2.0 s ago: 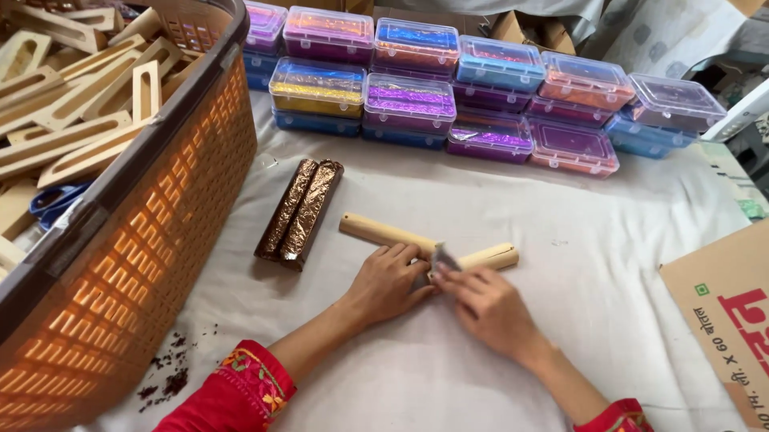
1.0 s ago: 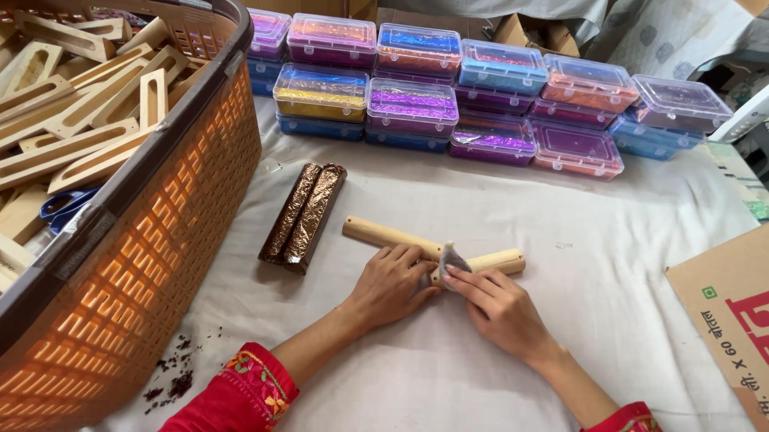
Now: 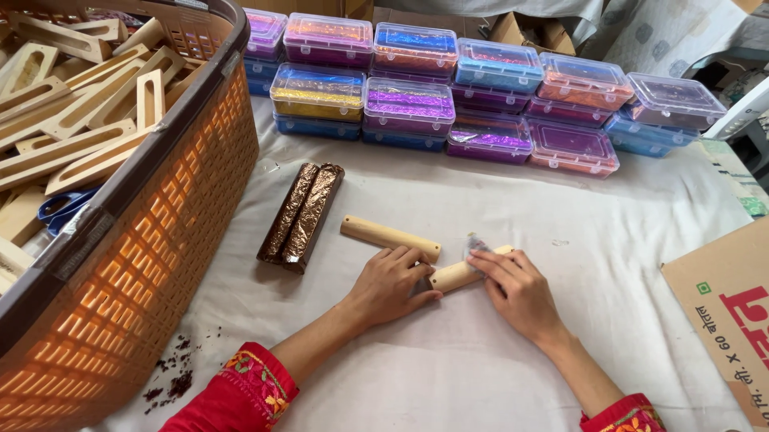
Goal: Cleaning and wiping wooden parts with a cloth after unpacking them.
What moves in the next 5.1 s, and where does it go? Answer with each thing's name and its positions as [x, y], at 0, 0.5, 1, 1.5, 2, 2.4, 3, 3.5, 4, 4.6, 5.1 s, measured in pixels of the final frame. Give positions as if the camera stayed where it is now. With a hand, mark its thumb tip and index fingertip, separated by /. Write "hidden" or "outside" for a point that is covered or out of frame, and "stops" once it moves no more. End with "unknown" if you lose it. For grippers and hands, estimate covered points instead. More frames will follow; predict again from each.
small grey patterned cloth: [478, 250] [490, 249] [480, 246] [468, 251] [450, 251] [481, 251] [463, 263] [438, 270] [450, 270] [502, 263] [504, 263]
left hand: [440, 300]/[428, 274] [441, 299]/[428, 272] [441, 295]/[426, 272] [440, 293]/[426, 271] [425, 275]/[425, 261] [441, 292]/[433, 277] [435, 293]/[431, 274] [433, 289]/[424, 257] [432, 293]/[427, 260] stops
right hand: [486, 279]/[471, 261] [499, 278]/[486, 257] [497, 280]/[481, 258] [490, 285]/[471, 261] [483, 278]/[463, 255] [497, 278]/[484, 261] [478, 285]/[463, 270] [468, 286]/[448, 262] [470, 290]/[457, 272] [503, 275]/[494, 262] [503, 275]/[494, 260]

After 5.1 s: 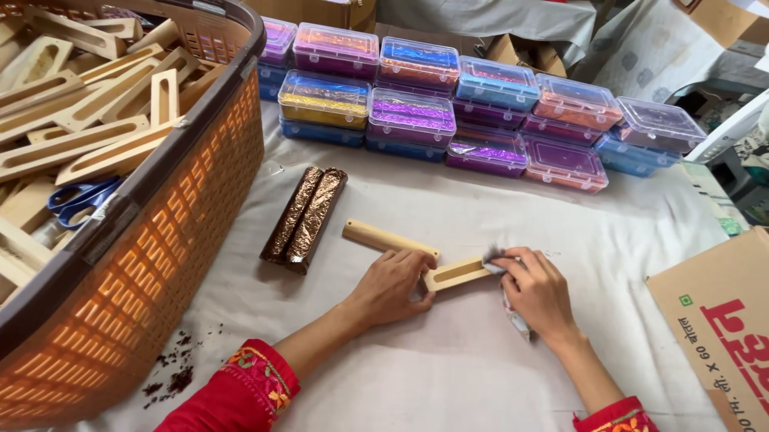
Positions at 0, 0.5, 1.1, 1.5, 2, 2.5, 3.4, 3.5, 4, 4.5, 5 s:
slotted half-round wooden piece: [467, 270] [464, 270] [468, 269] [466, 270] [465, 270] [465, 270] [479, 287] [480, 288] [478, 286] [476, 279] [473, 298]
small grey patterned cloth: [500, 269] [490, 262] [448, 264] [480, 265] [456, 261] [491, 268] [454, 275] [450, 285] [443, 286] [447, 282] [503, 287]
left hand: [431, 295]/[429, 266] [430, 292]/[426, 263] [432, 293]/[429, 265] [432, 295]/[431, 267] [431, 294]/[429, 265] [431, 290]/[429, 265] [441, 307]/[430, 281] [441, 310]/[427, 281] [442, 304]/[424, 281] [443, 300]/[425, 281] [440, 291]/[426, 287]
right hand: [499, 280]/[490, 266] [497, 282]/[482, 255] [475, 293]/[456, 270] [493, 283]/[484, 268] [486, 284]/[473, 266] [481, 283]/[483, 252] [477, 279]/[477, 259] [456, 298]/[451, 272] [449, 309]/[444, 275] [452, 303]/[449, 270] [487, 275]/[499, 275]

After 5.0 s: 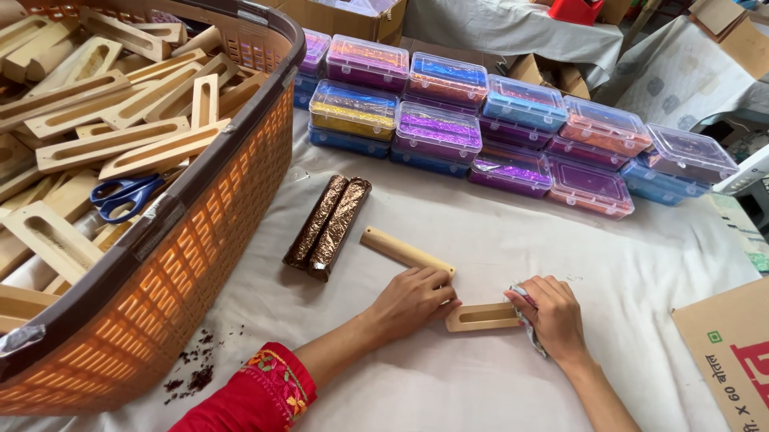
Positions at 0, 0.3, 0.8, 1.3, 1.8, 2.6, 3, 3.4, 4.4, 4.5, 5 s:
slotted half-round wooden piece: [493, 317] [504, 307] [503, 312] [493, 302] [500, 296] [505, 305] [504, 300] [503, 296] [510, 314] [505, 309] [497, 314]
small grey patterned cloth: [524, 307] [533, 298] [479, 312] [469, 307] [465, 289] [471, 293] [469, 303] [473, 294] [482, 312] [480, 308] [523, 312]
left hand: [460, 307]/[446, 302] [466, 328]/[455, 306] [470, 332]/[456, 300] [531, 328]/[525, 296] [269, 49]/outside [464, 326]/[473, 291] [463, 316]/[467, 283] [511, 269]/[511, 207] [461, 323]/[454, 311] [461, 324]/[455, 311] [462, 319]/[459, 303]
right hand: [507, 294]/[520, 295] [516, 287]/[527, 282] [476, 327]/[475, 299] [468, 315]/[464, 288] [470, 308]/[469, 287] [472, 317]/[476, 294] [472, 314]/[477, 299] [474, 312]/[477, 292] [476, 321]/[485, 303] [473, 319]/[484, 306] [508, 296]/[523, 304]

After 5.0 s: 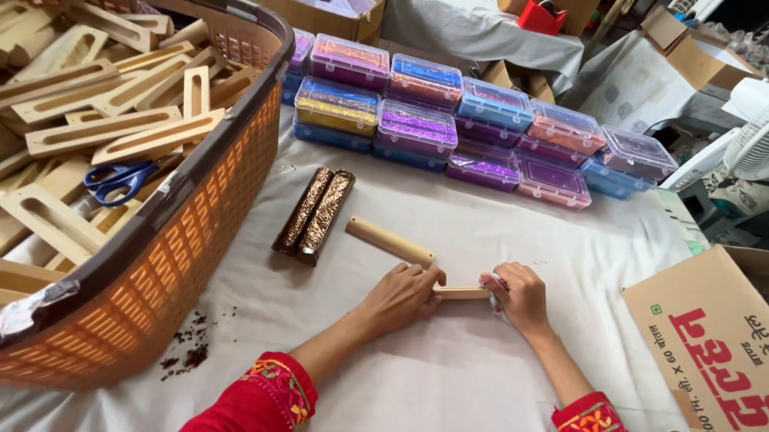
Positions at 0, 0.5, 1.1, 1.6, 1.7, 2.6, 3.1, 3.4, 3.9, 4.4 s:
slotted half-round wooden piece: [471, 292] [464, 283] [466, 287] [474, 292] [471, 291] [469, 283] [471, 283] [463, 280] [459, 285] [474, 276]
small grey patterned cloth: [494, 290] [485, 277] [460, 281] [505, 269] [502, 275] [449, 280] [486, 290] [487, 267] [480, 280] [463, 273]
left hand: [439, 297]/[437, 282] [432, 284]/[432, 273] [433, 303]/[430, 255] [436, 309]/[433, 258] [437, 311]/[432, 256] [437, 302]/[433, 263] [441, 299]/[425, 270] [442, 295]/[425, 268] [434, 281]/[433, 259] [439, 293]/[431, 271]
right hand: [481, 276]/[494, 283] [481, 270]/[494, 256] [460, 292]/[449, 275] [515, 272]/[503, 263] [519, 273]/[505, 261] [458, 295]/[446, 278] [454, 301]/[437, 280] [502, 277]/[487, 266] [469, 282]/[477, 269] [476, 276]/[473, 260]

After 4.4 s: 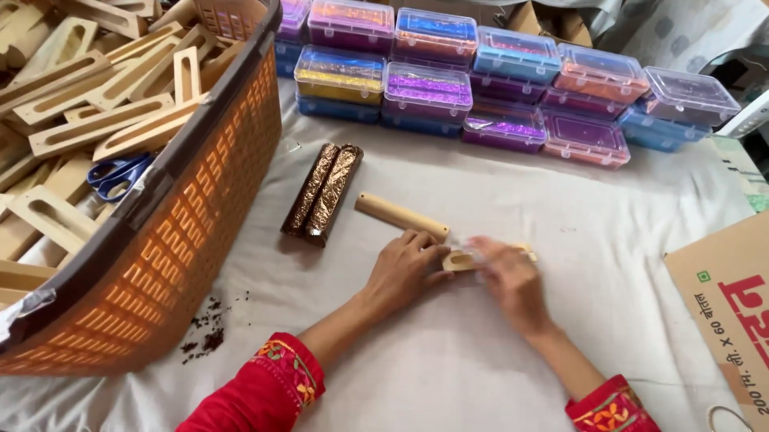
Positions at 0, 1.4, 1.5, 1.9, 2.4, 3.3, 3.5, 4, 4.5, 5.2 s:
small grey patterned cloth: [476, 253] [518, 264] [481, 258] [518, 258] [515, 255] [535, 268] [543, 265] [474, 268] [464, 252] [479, 249]
left hand: [452, 276]/[443, 252] [453, 275]/[443, 249] [455, 276]/[446, 250] [453, 279]/[442, 251] [457, 278]/[446, 253] [453, 269]/[444, 276] [448, 261]/[440, 267] [441, 266]/[433, 255] [444, 274]/[434, 250] [447, 273]/[439, 247]
right hand: [489, 257]/[485, 239] [516, 260]/[506, 249] [499, 268]/[487, 256] [526, 250]/[516, 241] [501, 263]/[502, 234] [542, 226]/[538, 251] [567, 229]/[555, 248] [475, 262]/[464, 244] [466, 272]/[462, 250] [485, 262]/[477, 242]

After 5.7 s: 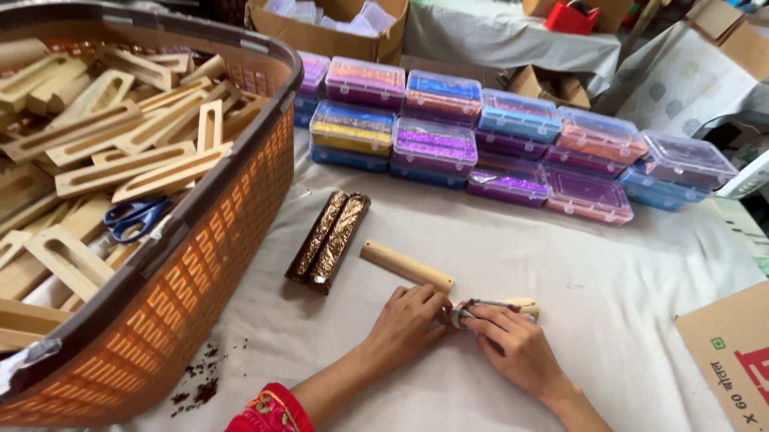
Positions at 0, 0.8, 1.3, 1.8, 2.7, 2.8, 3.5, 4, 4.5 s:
slotted half-round wooden piece: [495, 313] [491, 304] [490, 304] [475, 313] [496, 321] [501, 320] [495, 320] [493, 315] [490, 315]
small grey patterned cloth: [476, 311] [509, 292] [483, 291] [486, 295] [495, 315] [486, 301] [499, 300] [495, 294] [511, 317]
left hand: [447, 328]/[444, 307] [433, 204]/[444, 144] unknown
right hand: [479, 334]/[471, 320] [485, 308]/[480, 291] [492, 314]/[484, 293] [495, 315]/[486, 297] [503, 324]/[490, 299] [487, 328]/[476, 301] [497, 330]/[491, 289] [498, 319]/[493, 283] [506, 316]/[496, 298]

